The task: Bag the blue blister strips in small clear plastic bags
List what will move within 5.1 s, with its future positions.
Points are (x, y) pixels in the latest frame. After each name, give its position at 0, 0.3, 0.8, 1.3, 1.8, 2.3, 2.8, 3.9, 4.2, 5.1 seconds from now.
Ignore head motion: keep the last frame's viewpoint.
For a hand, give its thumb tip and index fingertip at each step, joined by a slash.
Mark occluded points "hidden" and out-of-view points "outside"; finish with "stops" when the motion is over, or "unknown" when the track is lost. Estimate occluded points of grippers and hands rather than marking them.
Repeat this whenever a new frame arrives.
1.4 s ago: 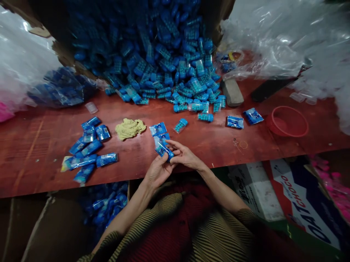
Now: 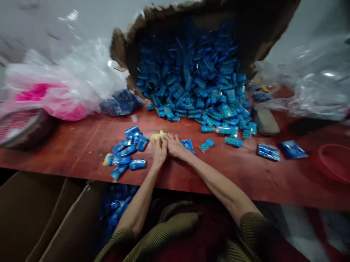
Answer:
blue printed plastic sleeve: (189, 151) (187, 155) (186, 155) (187, 157) (191, 160) (194, 159) (194, 163) (193, 162) (193, 161) (192, 158)
clear bottle with blue blister strip: (207, 146) (207, 146) (207, 146) (207, 146) (207, 146) (207, 146) (207, 142) (207, 158) stops
right hand: (166, 146)/(161, 140) (190, 153)/(188, 148) (191, 155)/(189, 155) (193, 159)/(190, 156) (194, 158)/(195, 162) (197, 154)/(199, 163) (202, 143)/(206, 137) (212, 152)/(210, 148) (212, 154)/(211, 150) (211, 161)/(215, 158)

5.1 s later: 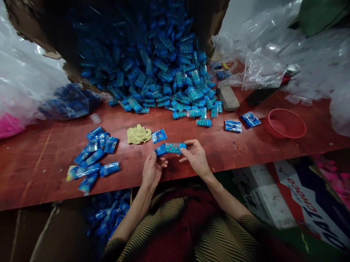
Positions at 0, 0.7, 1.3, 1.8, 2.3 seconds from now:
blue printed plastic sleeve: (161, 150) (165, 150) (166, 153) stops
clear bottle with blue blister strip: (175, 148) (173, 150) (168, 155) stops
left hand: (156, 152)/(158, 155) (159, 148)/(160, 149) (165, 152)/(167, 148) (170, 155)/(172, 150) (169, 153)/(173, 148)
right hand: (180, 148)/(185, 144) (176, 152)/(180, 149) (174, 156)/(173, 142) (176, 159)/(172, 140) (175, 158)/(171, 141)

